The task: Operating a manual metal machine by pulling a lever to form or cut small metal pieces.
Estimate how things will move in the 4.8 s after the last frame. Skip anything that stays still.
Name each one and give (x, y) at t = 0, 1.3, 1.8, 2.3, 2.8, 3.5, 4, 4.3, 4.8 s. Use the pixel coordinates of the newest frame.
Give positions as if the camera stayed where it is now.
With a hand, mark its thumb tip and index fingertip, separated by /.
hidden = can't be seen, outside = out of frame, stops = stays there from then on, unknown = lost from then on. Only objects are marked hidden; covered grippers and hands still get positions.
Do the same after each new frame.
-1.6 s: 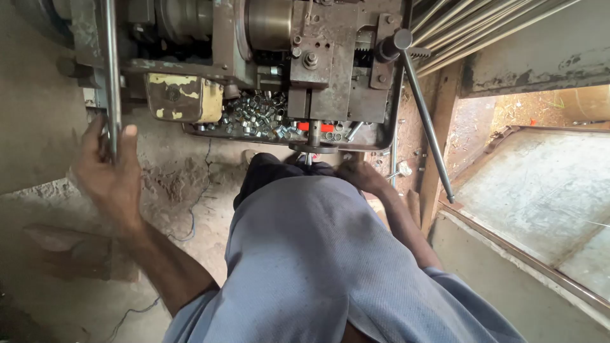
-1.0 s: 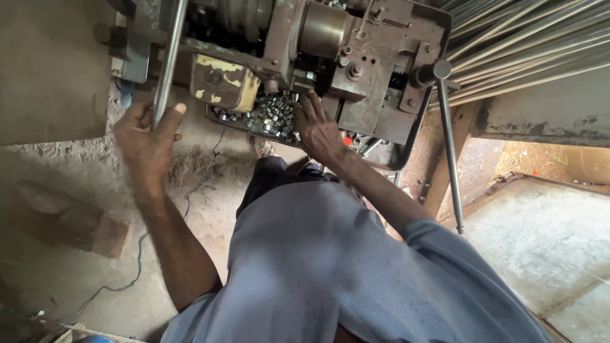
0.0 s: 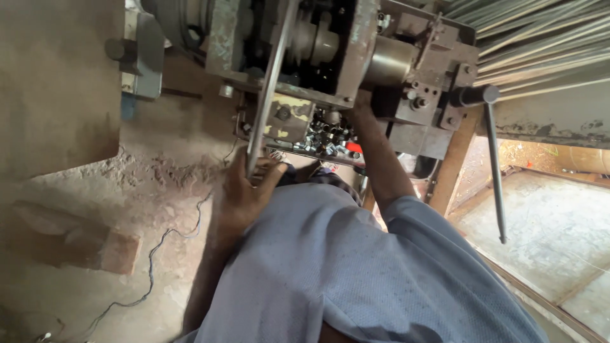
long steel lever: (274, 71) (501, 152) (492, 166) (447, 142) (395, 98) (403, 56) (427, 14) (287, 37) (196, 60)
left hand: (283, 166)/(265, 153) (376, 250)/(409, 213) (380, 264)/(408, 234) (341, 252)/(373, 208) (297, 195)/(299, 150) (320, 149)/(306, 111) (342, 103)/(331, 63) (283, 114)/(264, 75) (226, 160)/(202, 153)
right hand: (337, 94)/(340, 91) (377, 198)/(380, 191) (371, 194)/(374, 188) (373, 203)/(375, 197) (371, 198)/(372, 194) (369, 193)/(369, 191) (339, 155)/(339, 156) (341, 155)/(341, 157) (332, 145)/(330, 138)

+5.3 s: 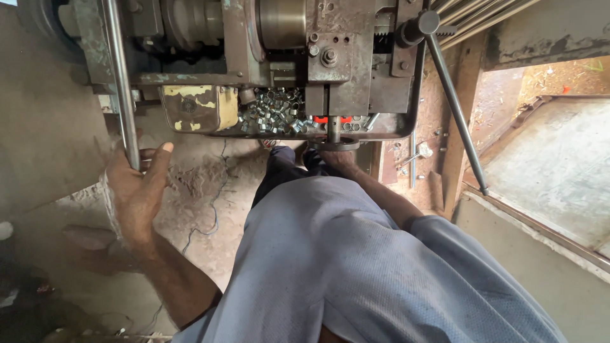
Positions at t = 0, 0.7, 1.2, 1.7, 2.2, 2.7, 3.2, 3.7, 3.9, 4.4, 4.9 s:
long steel lever: (117, 57) (138, 50) (183, 52) (211, 56) (223, 50) (252, 52) (258, 57) (248, 68) (229, 73) (240, 72) (248, 61)
round metal handwheel: (335, 145) (342, 151) (350, 164) (354, 175) (352, 177) (356, 190) (349, 200) (341, 209) (340, 205) stops
left hand: (169, 147)/(139, 133) (181, 140)/(150, 119) (209, 135)/(182, 112) (228, 136)/(203, 110) (235, 132)/(212, 105) (252, 133)/(231, 103) (252, 137)/(231, 105) (239, 140)/(220, 120) (228, 140)/(208, 118) (240, 136)/(219, 113) (240, 133)/(220, 110)
right hand: (320, 151)/(315, 140) (327, 157)/(323, 157) (330, 170)/(325, 164) (347, 181)/(345, 180) (326, 177)/(325, 173) (323, 182)/(322, 181) (341, 209)/(343, 202) (302, 191)/(299, 202) (322, 202)/(321, 200) (316, 195)/(317, 199) (319, 192)/(320, 187)

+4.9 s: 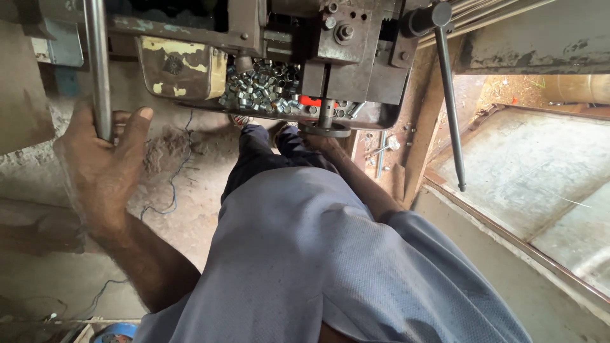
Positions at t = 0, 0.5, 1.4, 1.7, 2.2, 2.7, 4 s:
long steel lever: (97, 38) (96, 37) (89, 33) (78, 35) (81, 20) (87, 16) outside
round metal handwheel: (324, 130) (324, 128) (321, 130) (317, 132) (314, 132) (313, 138) (313, 148)
left hand: (149, 117)/(117, 107) (151, 116)/(118, 109) (107, 114)/(79, 100) (74, 135)/(74, 133) (85, 132)/(95, 132) (138, 169)/(109, 159) outside
right hand: (299, 133)/(298, 127) (299, 132)/(300, 131) (298, 136)/(295, 130) (292, 133)/(291, 128) (299, 131)/(298, 134) (311, 144)/(305, 136) (288, 153)/(283, 144)

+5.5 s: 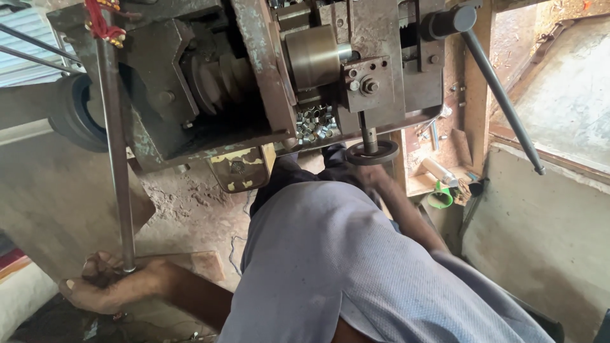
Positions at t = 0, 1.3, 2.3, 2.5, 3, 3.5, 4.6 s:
left hand: (76, 297)/(65, 270) (82, 291)/(66, 268) (83, 284)/(68, 270) (84, 284)/(68, 271) (80, 290)/(71, 265) (82, 285)/(85, 262) (67, 290)/(66, 269)
right hand: (350, 164)/(345, 160) (408, 147)/(382, 165) (421, 143)/(399, 167) (420, 140)/(400, 165) (346, 160)/(349, 156) (358, 165)/(353, 158) (377, 160)/(365, 165)

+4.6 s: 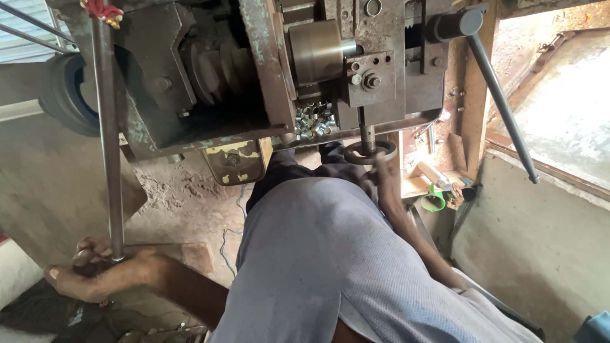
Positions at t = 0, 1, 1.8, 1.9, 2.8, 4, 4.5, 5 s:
long steel lever: (108, 124) (112, 125) (120, 121) (108, 121) (112, 123) (113, 122) (124, 124) (113, 122)
left hand: (55, 278)/(55, 257) (64, 277)/(62, 256) (127, 252)/(84, 268) (108, 267)/(57, 272) (58, 276)/(63, 252) (58, 273)/(63, 249) (127, 252)/(85, 265) (61, 274)/(59, 249)
right hand: (376, 158)/(363, 162) (367, 157)/(356, 173) (369, 153)/(357, 149) (349, 159)/(344, 154) (412, 145)/(387, 159) (371, 150)/(368, 150) (372, 153)/(359, 147) (368, 157)/(370, 159)

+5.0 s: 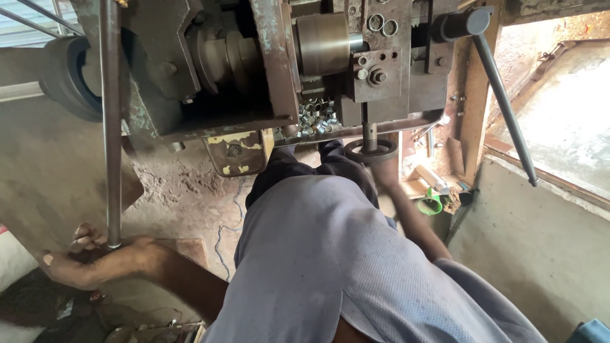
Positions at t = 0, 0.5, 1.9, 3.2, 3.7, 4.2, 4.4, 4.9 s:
long steel lever: (112, 112) (111, 115) (122, 115) (112, 114) (115, 117) (109, 119) (124, 118) (112, 118)
left hand: (53, 264)/(52, 239) (52, 267)/(50, 240) (98, 258)/(60, 258) (64, 267)/(48, 241) (69, 272)/(51, 244) (63, 273)/(51, 246) (128, 236)/(76, 263) (57, 269)/(50, 243)
right hand: (367, 157)/(368, 159) (412, 145)/(386, 161) (374, 154)/(358, 151) (416, 142)/(393, 163) (372, 151)/(360, 163) (349, 167)/(345, 161) (370, 151)/(363, 151) (383, 153)/(379, 144)

